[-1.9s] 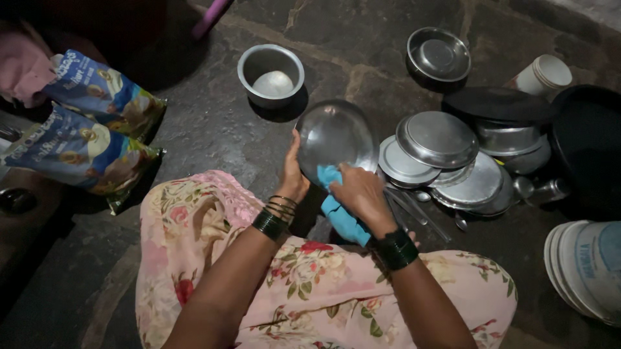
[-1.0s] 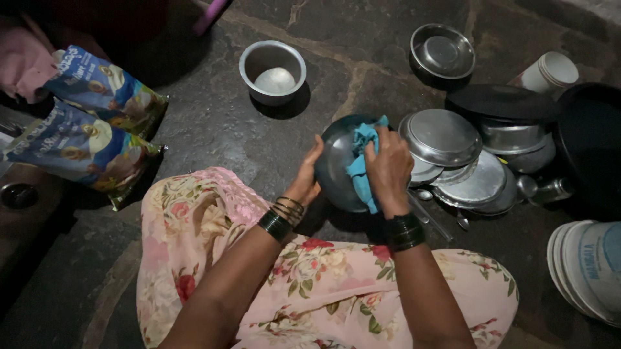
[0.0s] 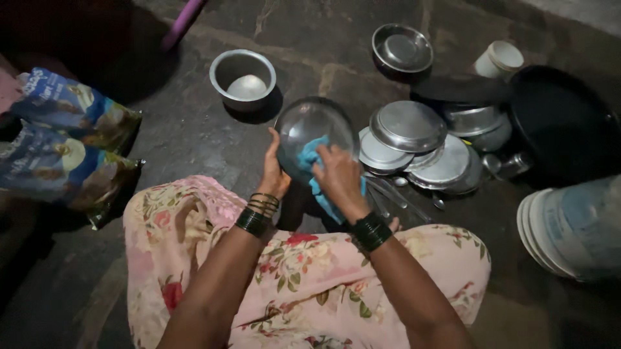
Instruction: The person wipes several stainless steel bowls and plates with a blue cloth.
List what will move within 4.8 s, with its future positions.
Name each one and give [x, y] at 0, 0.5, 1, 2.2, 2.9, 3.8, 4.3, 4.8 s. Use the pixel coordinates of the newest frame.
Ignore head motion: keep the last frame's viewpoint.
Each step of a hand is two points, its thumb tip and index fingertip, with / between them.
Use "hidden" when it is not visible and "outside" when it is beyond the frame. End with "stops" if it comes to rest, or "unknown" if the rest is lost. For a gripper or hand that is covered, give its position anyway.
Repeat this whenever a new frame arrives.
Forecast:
blue cloth: [318, 170] [314, 158] [293, 163] [292, 157] [303, 167] [303, 164] [329, 159] [323, 142]
shallow steel bowl: [316, 142] [337, 148] [325, 144] [335, 146] [324, 144] [328, 157] [325, 154] [347, 150]
left hand: [270, 131]/[294, 130] [283, 133]/[309, 133] [268, 134]/[296, 130] [277, 134]/[305, 131] [281, 130]/[303, 131] [287, 142]/[306, 149] [282, 138]/[303, 143] [315, 135]/[323, 136]
right hand: [316, 164]/[319, 152] [315, 161]/[317, 142] [288, 175]/[289, 156] [299, 187]/[277, 159] [306, 181]/[302, 157] [298, 173]/[296, 150] [322, 162]/[331, 140] [319, 147]/[329, 118]

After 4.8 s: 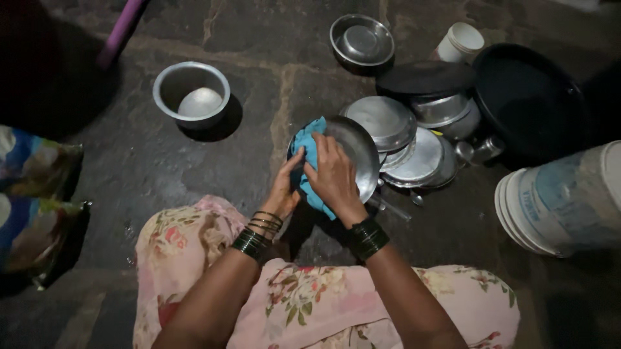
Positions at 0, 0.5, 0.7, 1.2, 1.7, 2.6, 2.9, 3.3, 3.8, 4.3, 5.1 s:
blue cloth: [310, 160] [316, 151] [315, 149] [314, 150] [313, 152] [333, 161] [334, 161] [336, 172] [337, 157] [338, 155] [321, 159]
shallow steel bowl: [335, 162] [329, 145] [327, 144] [326, 144] [325, 146] [353, 157] [352, 159] [350, 172] [356, 167] [356, 164] [335, 156]
large black round griddle: [425, 78] [425, 78] [425, 78] [425, 78] [419, 84] [407, 75] [393, 80] [336, 71] [281, 89] [288, 98] [287, 104]
black round shallow pan: hidden hidden hidden hidden hidden [385, 71] [385, 71] [385, 71] [385, 71] [385, 71] [424, 92]
left hand: [299, 151]/[306, 149] [298, 135]/[306, 136] [298, 132]/[306, 134] [297, 132]/[306, 136] [296, 134]/[303, 138] [316, 141]/[329, 146] [317, 143]/[329, 148] [320, 154]/[331, 157] [315, 161]/[327, 162] [312, 162]/[323, 164] [304, 146]/[313, 150]
right hand: [307, 165]/[314, 132] [434, 102]/[430, 102] [450, 113]/[450, 115] [455, 104]/[453, 107] [448, 90]/[455, 99] [417, 82]/[434, 84] [411, 89]/[432, 87] [346, 75]/[358, 57] [269, 108]/[264, 98] [275, 132]/[271, 120] [435, 105]/[435, 109]

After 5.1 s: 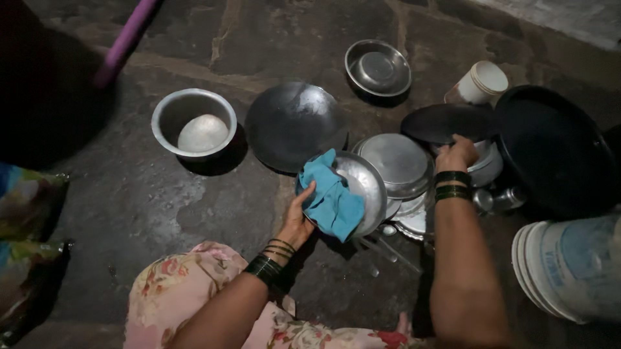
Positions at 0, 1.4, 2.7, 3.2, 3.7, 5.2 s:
blue cloth: [330, 197] [338, 221] [334, 223] [307, 260] [311, 293] [303, 305]
shallow steel bowl: [345, 194] [363, 211] [338, 239] [347, 242] [333, 237] [322, 222]
black round shallow pan: [449, 124] [290, 125] [293, 141] stops
left hand: [312, 184]/[321, 183] [323, 195]/[331, 198] [287, 216]/[315, 207] [289, 222]/[316, 213] [278, 222]/[305, 210] [266, 207]/[298, 201]
right hand: [456, 133]/[455, 137] [297, 160]/[298, 159] [326, 244]/[333, 215] [303, 277]/[297, 250] [305, 305]/[307, 280] [298, 302]/[302, 258]

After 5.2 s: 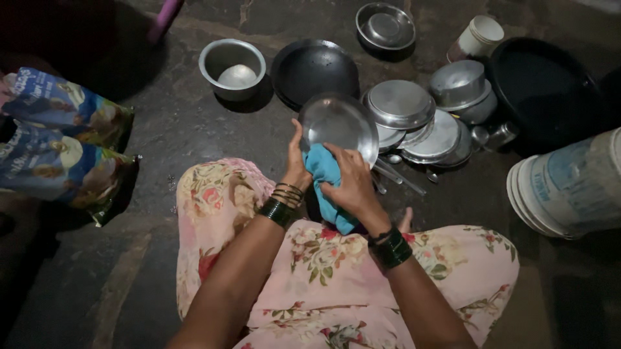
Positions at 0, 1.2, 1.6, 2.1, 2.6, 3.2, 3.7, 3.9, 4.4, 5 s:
blue cloth: [327, 182] [417, 148] [338, 158] [360, 122] [385, 116] [380, 119] [397, 133] [401, 134] [399, 131] [403, 129]
shallow steel bowl: [339, 138] [356, 136] [349, 132] [345, 159] [349, 148] [350, 155] [364, 134] [335, 127] [322, 105] [315, 91]
left hand: [294, 121]/[319, 123] [300, 131]/[309, 112] [316, 132]/[318, 115] [338, 161]/[342, 143] [337, 158]/[340, 140] [340, 168]/[349, 149] [354, 165]/[357, 144] [337, 160]/[359, 135] [328, 138]/[342, 121] [317, 120]/[323, 112]
right hand: [323, 183]/[326, 143] [418, 145]/[423, 130] [340, 167]/[345, 136] [353, 120]/[361, 92] [385, 110]/[386, 104] [382, 118]/[388, 100] [405, 123]/[401, 119] [411, 124]/[405, 121] [409, 122]/[405, 119] [415, 119]/[411, 116]

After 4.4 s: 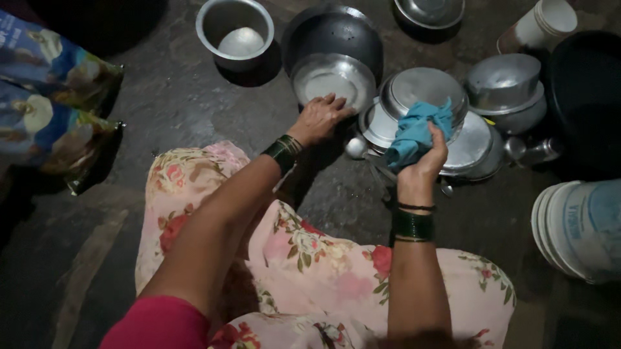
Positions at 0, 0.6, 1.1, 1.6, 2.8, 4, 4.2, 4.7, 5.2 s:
blue cloth: [419, 133] [425, 132] [461, 134] [486, 135] [489, 129] [413, 100] [346, 100] [445, 97] [360, 117]
shallow steel bowl: [334, 84] [331, 65] [326, 42] stops
rimmed steel plate: [424, 97] [424, 97] [424, 97] [429, 95] [442, 79] [340, 153] [321, 163] [348, 143] [333, 171]
left hand: [335, 126]/[354, 109] [327, 101]/[335, 92] [368, 144]/[369, 124] [392, 96]/[382, 88] [407, 82]/[410, 84] [328, 105]/[328, 124] [321, 105]/[335, 108] [329, 114]/[331, 129] [352, 153]/[357, 116]
right hand: [434, 124]/[430, 118] [442, 122]/[438, 116] [485, 130]/[475, 119] [516, 133]/[506, 118] [517, 126]/[507, 111] [428, 77]/[440, 66] [338, 109]/[353, 75] [466, 61]/[468, 52] [350, 119]/[363, 75]

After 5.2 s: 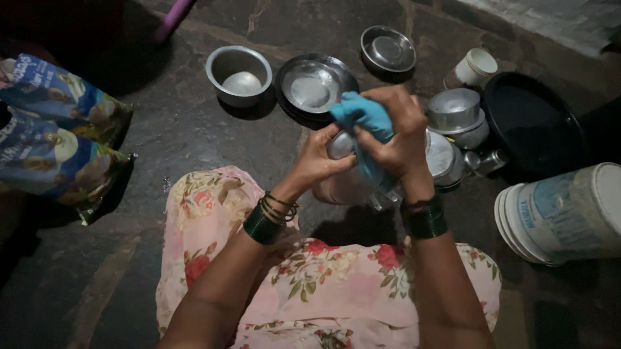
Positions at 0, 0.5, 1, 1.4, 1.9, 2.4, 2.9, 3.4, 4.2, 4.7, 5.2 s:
blue cloth: [365, 126] [412, 123] [382, 119] [411, 134] [441, 146] [403, 161] [325, 146] [353, 140] [325, 187] [360, 178] [323, 186]
rimmed steel plate: [349, 165] [365, 151] [352, 160] [362, 151] [380, 133] [337, 142] [345, 148] [349, 156] [354, 158] [343, 153] [324, 132]
left hand: [355, 158]/[356, 132] [364, 163]/[360, 145] [360, 167]/[363, 140] [360, 165]/[360, 147] [337, 127]/[321, 110] [294, 118]/[308, 118] [298, 119]/[314, 104] [310, 127]/[326, 110] [315, 130]/[328, 113] [311, 125]/[318, 108] [290, 114]/[291, 96]
right hand: [357, 128]/[366, 97] [422, 104]/[424, 97] [377, 115]/[390, 88] [422, 113]/[420, 116] [465, 136]/[455, 129] [405, 154]/[417, 135] [326, 179]/[314, 148] [353, 151]/[353, 123] [317, 176]/[312, 155] [365, 160]/[367, 144] [318, 198]/[314, 163]

